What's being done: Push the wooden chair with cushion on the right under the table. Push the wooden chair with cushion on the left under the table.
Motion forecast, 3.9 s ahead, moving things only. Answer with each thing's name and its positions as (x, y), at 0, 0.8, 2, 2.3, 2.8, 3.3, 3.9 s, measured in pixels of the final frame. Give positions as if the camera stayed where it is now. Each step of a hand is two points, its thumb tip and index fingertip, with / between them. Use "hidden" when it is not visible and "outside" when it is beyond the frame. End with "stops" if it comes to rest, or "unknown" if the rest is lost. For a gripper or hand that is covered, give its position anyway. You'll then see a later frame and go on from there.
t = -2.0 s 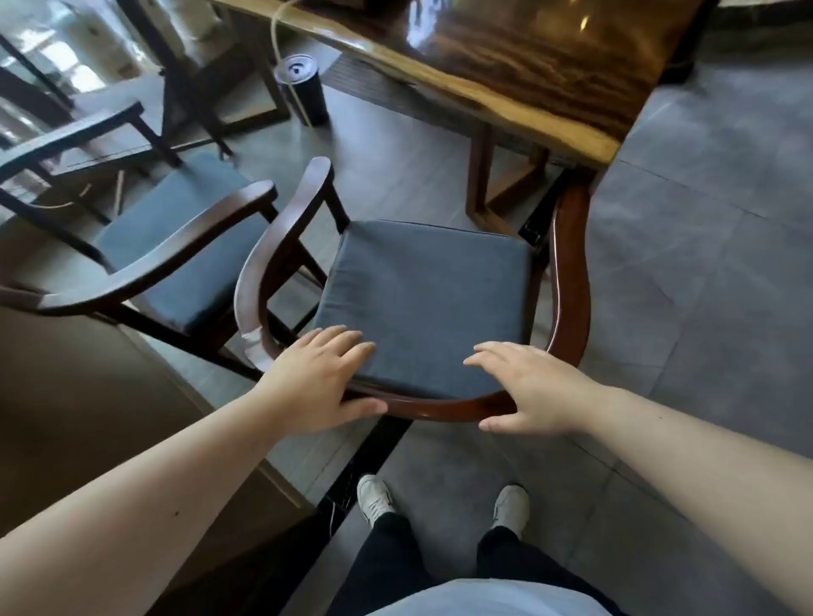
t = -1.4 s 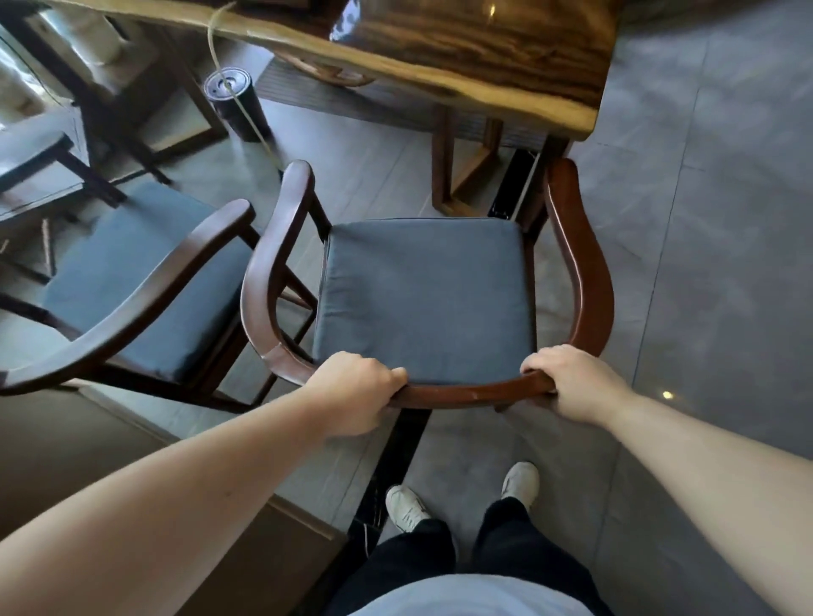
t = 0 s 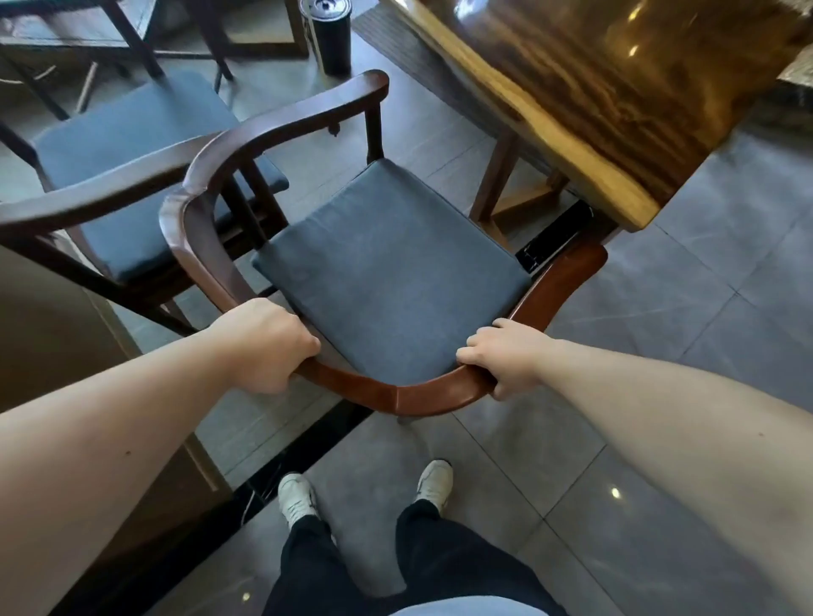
wooden armchair with blue cushion: (391, 273) (389, 242) (352, 186) (337, 170) (441, 225) stops
wooden armchair with blue cushion: (146, 171) (146, 171) (146, 171) (146, 171) (146, 171) (168, 169) (191, 186)
left hand: (295, 367)/(300, 366) (313, 292)/(319, 273) (242, 210)/(255, 205) (230, 205)/(260, 175) (56, 172)/(54, 129) outside outside
right hand: (499, 393)/(478, 369) (427, 333)/(422, 310) (313, 295)/(327, 283) (278, 272)/(313, 234) (171, 170)/(175, 125) (89, 178)/(81, 142) (111, 207)/(105, 190)

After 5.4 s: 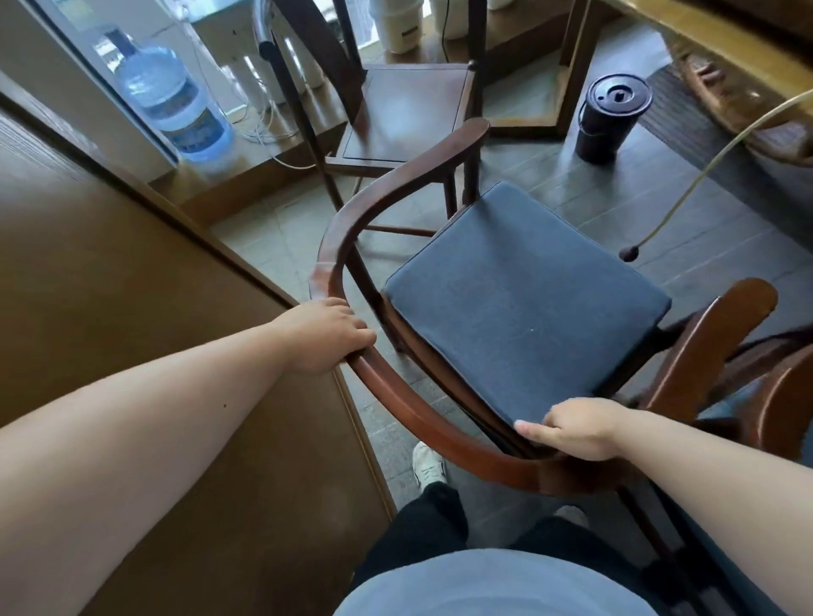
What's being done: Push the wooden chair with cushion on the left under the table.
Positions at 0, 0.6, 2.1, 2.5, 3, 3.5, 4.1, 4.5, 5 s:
wooden armchair with blue cushion: (521, 311) (548, 291) (563, 231) (552, 224) (536, 209) (548, 194) (577, 199) (587, 203) (551, 195)
left hand: (344, 351)/(361, 346) (373, 278)/(375, 285) (464, 267)/(470, 266) (426, 241)/(434, 248) (395, 236)/(402, 235) (410, 198)/(426, 203) (430, 202)/(432, 217) (411, 216)/(427, 222) (391, 190)/(408, 200)
right hand: (520, 431)/(563, 448) (553, 389)/(587, 413) (515, 350)/(525, 344) (433, 359)/(480, 349) (447, 374)/(471, 358) (463, 339)/(478, 332) (496, 362)/(498, 356) (492, 374)/(495, 355) (446, 346)/(456, 334)

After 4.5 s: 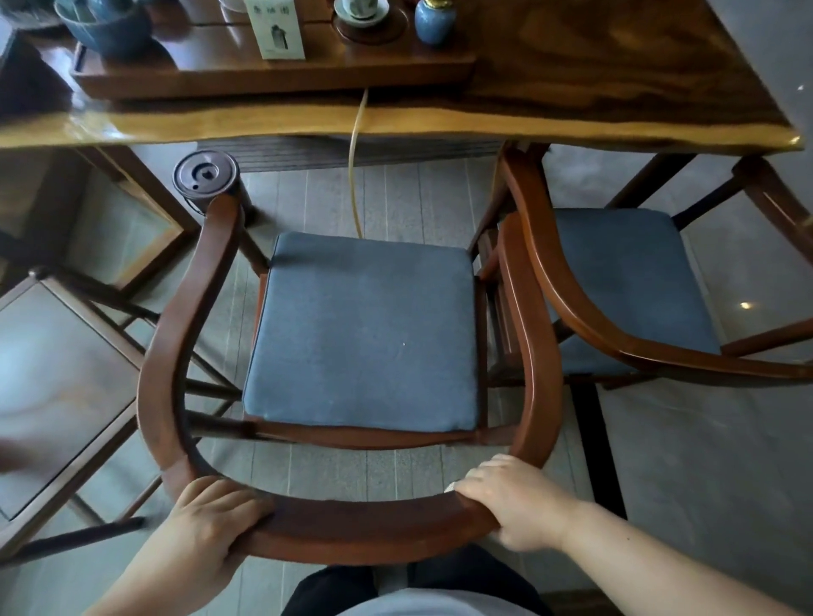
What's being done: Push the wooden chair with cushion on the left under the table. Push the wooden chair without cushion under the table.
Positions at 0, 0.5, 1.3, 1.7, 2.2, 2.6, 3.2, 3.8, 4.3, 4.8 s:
wooden armchair with blue cushion: (366, 333) (338, 358) (342, 363) (330, 340) (336, 301) (346, 292) (341, 285) (341, 298) (386, 269) (386, 269)
left hand: (255, 538)/(275, 512) (195, 549)/(221, 522) (295, 546)/(284, 528) (248, 503)/(244, 479) (289, 444)/(292, 415) (303, 436)/(296, 413) (279, 423)/(274, 400) (301, 436)/(298, 385) (212, 390)/(196, 326) outside
right hand: (483, 518)/(459, 496) (436, 558)/(422, 533) (494, 485)/(465, 476) (455, 465)/(426, 447) (475, 402)/(459, 396) (480, 389)/(463, 380) (463, 400)/(446, 376) (449, 420)/(435, 354) (283, 424)/(257, 333) (49, 401)/(3, 350)

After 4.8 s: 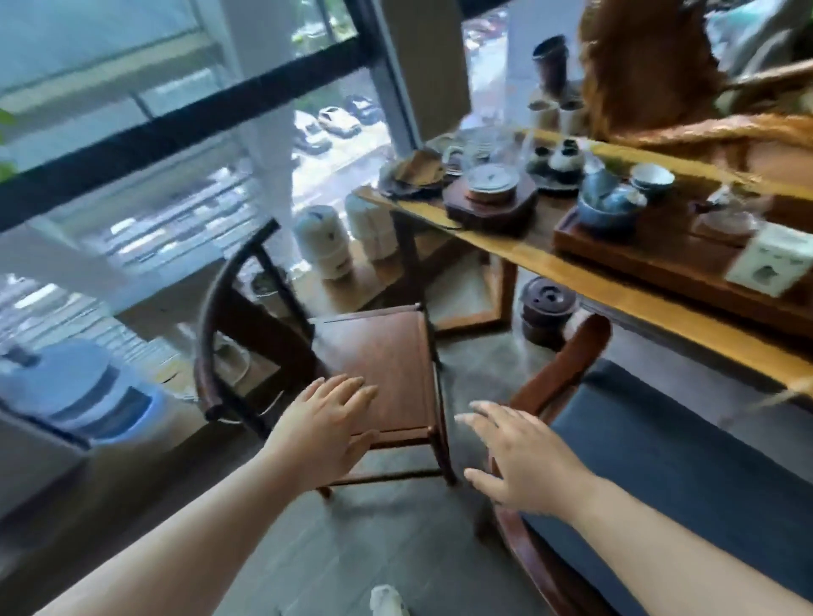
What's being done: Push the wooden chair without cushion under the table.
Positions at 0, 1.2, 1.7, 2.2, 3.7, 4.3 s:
wooden chair without cushion: (371, 375) (363, 372) (377, 375) (412, 379) (428, 382) (436, 367)
left hand: (374, 433)/(370, 393) (207, 349)/(223, 346) (225, 371)/(239, 365) (298, 424)/(312, 411) (299, 377)/(313, 369) (308, 334)/(320, 340)
right hand: (463, 471)/(457, 411) (194, 402)/(219, 379) (224, 432)/(241, 400) (331, 466)/(333, 437) (352, 441)/(363, 440) (355, 412)/(368, 410)

